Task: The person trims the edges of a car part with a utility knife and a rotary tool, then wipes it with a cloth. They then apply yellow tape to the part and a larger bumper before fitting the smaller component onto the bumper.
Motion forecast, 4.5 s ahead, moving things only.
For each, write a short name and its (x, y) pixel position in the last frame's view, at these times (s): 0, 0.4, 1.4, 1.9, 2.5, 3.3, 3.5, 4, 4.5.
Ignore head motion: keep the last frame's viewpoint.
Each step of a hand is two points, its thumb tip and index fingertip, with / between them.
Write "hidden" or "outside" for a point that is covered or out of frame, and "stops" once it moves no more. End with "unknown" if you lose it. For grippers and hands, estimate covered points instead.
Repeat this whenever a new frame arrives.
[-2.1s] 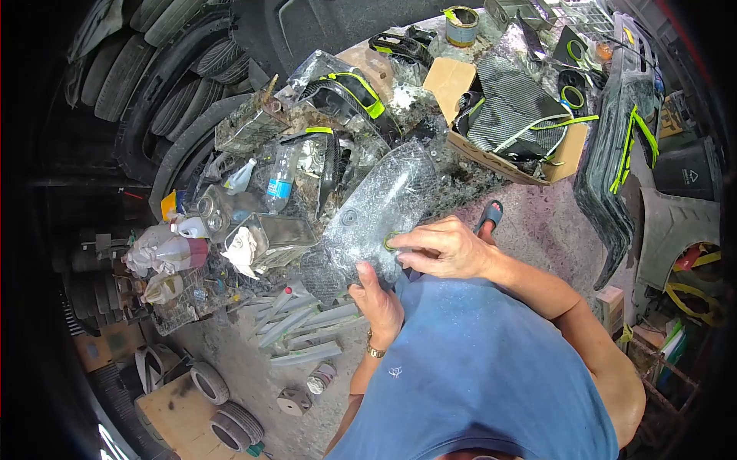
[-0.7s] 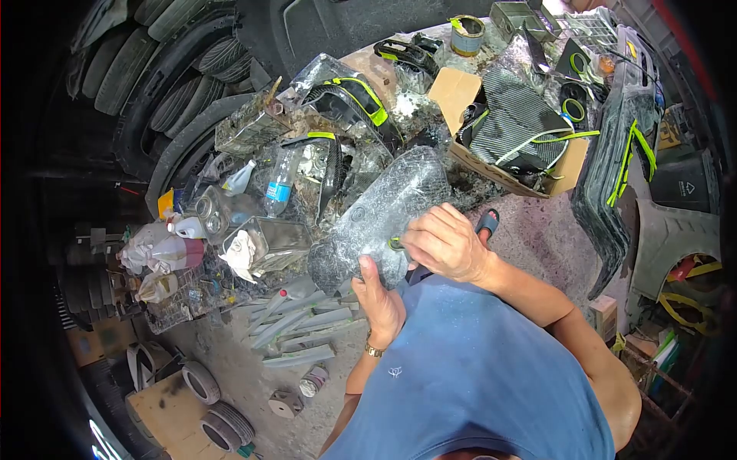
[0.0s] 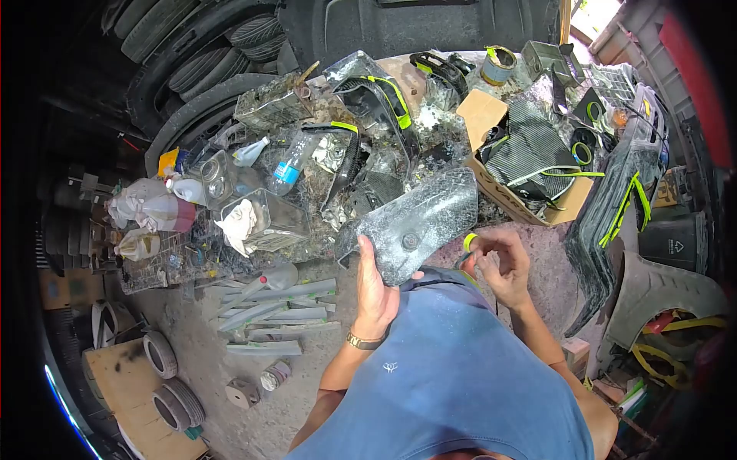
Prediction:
dusty grey molded car part: (412, 224) (424, 232) (420, 225) (388, 203) (383, 189) (353, 185) (346, 189) (316, 199) (332, 199)
small yellow tape scrap: (469, 242) (450, 268) (423, 299) (436, 284) (424, 274) (420, 272) (417, 273) (411, 273) (409, 278)
left hand: (359, 237)/(392, 224) (365, 239)/(399, 232) (354, 230)/(396, 217) (396, 237)/(400, 226) (372, 230)/(382, 209) (338, 216)/(349, 192) (336, 220)/(345, 198) (327, 234)/(325, 216) (316, 235)/(324, 212)
right hand: (478, 258)/(483, 235) (462, 289)/(463, 262) (438, 313)/(434, 293) (449, 298)/(446, 277) (442, 292)/(435, 267) (444, 293)/(433, 265) (440, 293)/(430, 266) (434, 297)/(424, 269) (432, 299)/(425, 273)

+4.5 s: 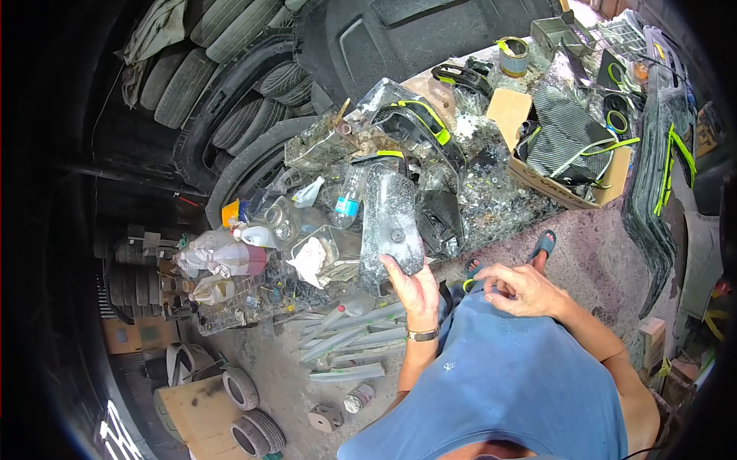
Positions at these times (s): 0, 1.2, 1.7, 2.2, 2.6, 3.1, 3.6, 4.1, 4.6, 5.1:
dusty grey molded car part: (389, 224) (439, 231) stops
small yellow tape scrap: (468, 284) (655, 155) hidden hidden hidden hidden hidden hidden hidden hidden
yellow tape roll: (617, 121) (617, 121) (614, 120) (612, 122) (650, 90) (562, 199) (520, 224) (507, 196) (510, 198) (513, 200)
left hand: (379, 259)/(384, 238) (415, 218)/(409, 230) (477, 295)/(478, 299) (517, 316)/(520, 320) (532, 257)/(524, 253) (563, 219)/(552, 184) (521, 230)/(518, 201) (509, 208)/(507, 181) (511, 209)/(509, 184) (505, 284)/(501, 290)
right hand: (491, 301)/(481, 278) (656, 156)/(657, 160) (617, 123)/(620, 121) (612, 118)/(613, 115) (654, 95)/(655, 85) (581, 218)/(565, 162) (528, 232)/(524, 187) (583, 299)/(585, 286) (565, 345)/(562, 345) (648, 254)/(639, 258)

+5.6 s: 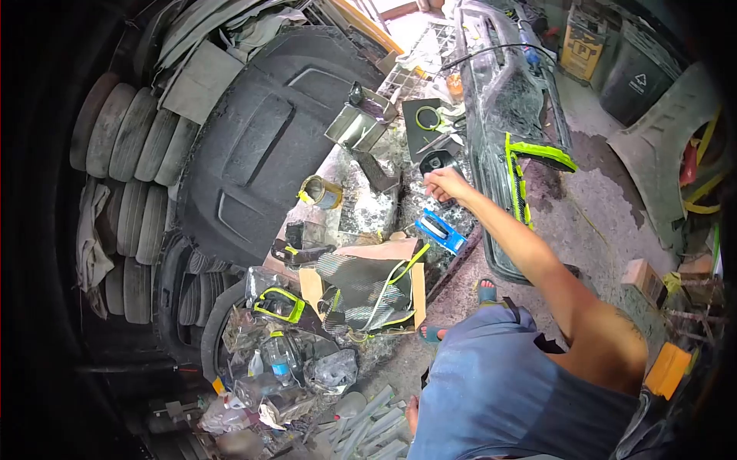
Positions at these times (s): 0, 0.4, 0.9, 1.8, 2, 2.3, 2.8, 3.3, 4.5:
curved carbon fiber trim piece: (374, 170) (372, 171) (386, 192) (449, 361) (465, 364) (498, 364) (579, 384) (607, 395) (559, 345)
thin yellowish cable: hidden hidden hidden hidden hidden (595, 233) (595, 233) (595, 233) (588, 211)
left hand: (425, 396)/(429, 400) (436, 398)/(441, 402) (379, 369)/(382, 372) (457, 380)/(455, 378) (467, 380)/(464, 381) (504, 378)/(502, 372) (576, 391)/(576, 376) (601, 409)/(613, 388) (554, 371)/(562, 342)
right hand: (425, 175)/(426, 187) (391, 177)/(390, 182) (434, 202)/(428, 199) (506, 389)/(501, 371) (518, 390)/(513, 372) (556, 390)/(551, 371) (632, 403)/(624, 380) (603, 347)/(597, 340) (643, 273)/(635, 287)

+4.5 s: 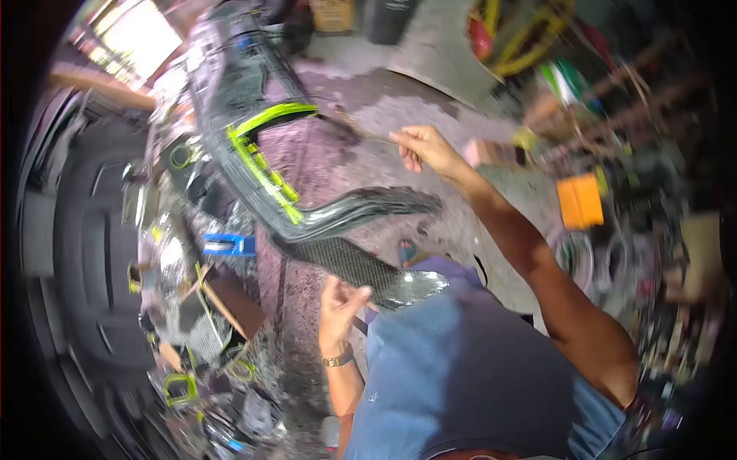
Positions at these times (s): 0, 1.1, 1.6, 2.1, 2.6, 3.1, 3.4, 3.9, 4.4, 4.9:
curved carbon fiber trim piece: (359, 269) (458, 158) (489, 116) (434, 105) (408, 88) (376, 51) (345, 33) (278, 46) (247, 69) (234, 53)
thin yellowish cable: (366, 133) (405, 131) (352, 120) (352, 120) (352, 120) (352, 120) (352, 120) hidden hidden hidden
left hand: (368, 298)/(352, 265) (449, 167)/(453, 160) (476, 118)/(492, 109) (424, 113)/(437, 95) (399, 103)/(403, 87) (375, 63)/(369, 61) (370, 34)/(352, 49) (312, 51)/(296, 60) (269, 74)/(268, 71) (248, 55)/(257, 51)
right hand: (395, 139)/(404, 158) (493, 119)/(484, 119) (509, 91)/(501, 94) (473, 88)/(464, 91) (444, 83)/(441, 91) (408, 41)/(398, 44) (392, 29)/(371, 32) (323, 28)/(303, 36) (189, 77)/(183, 75) (176, 86)/(173, 87)

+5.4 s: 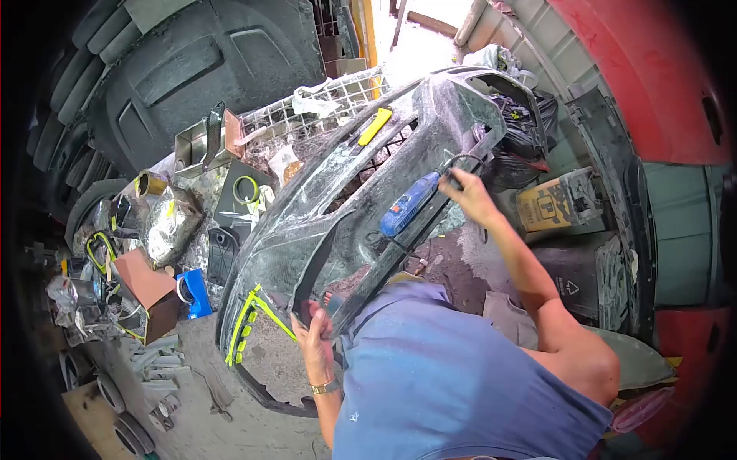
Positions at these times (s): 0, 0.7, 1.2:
curved carbon fiber trim piece: (316, 264) (319, 278) (323, 283)
blue corded rotary tool: (409, 205) (399, 213) (375, 233)
left hand: (318, 312)/(310, 302) (326, 314)/(314, 297) (330, 310)/(326, 304)
right hand: (442, 188)/(441, 179) (400, 223)/(390, 204) (337, 307)/(326, 293)

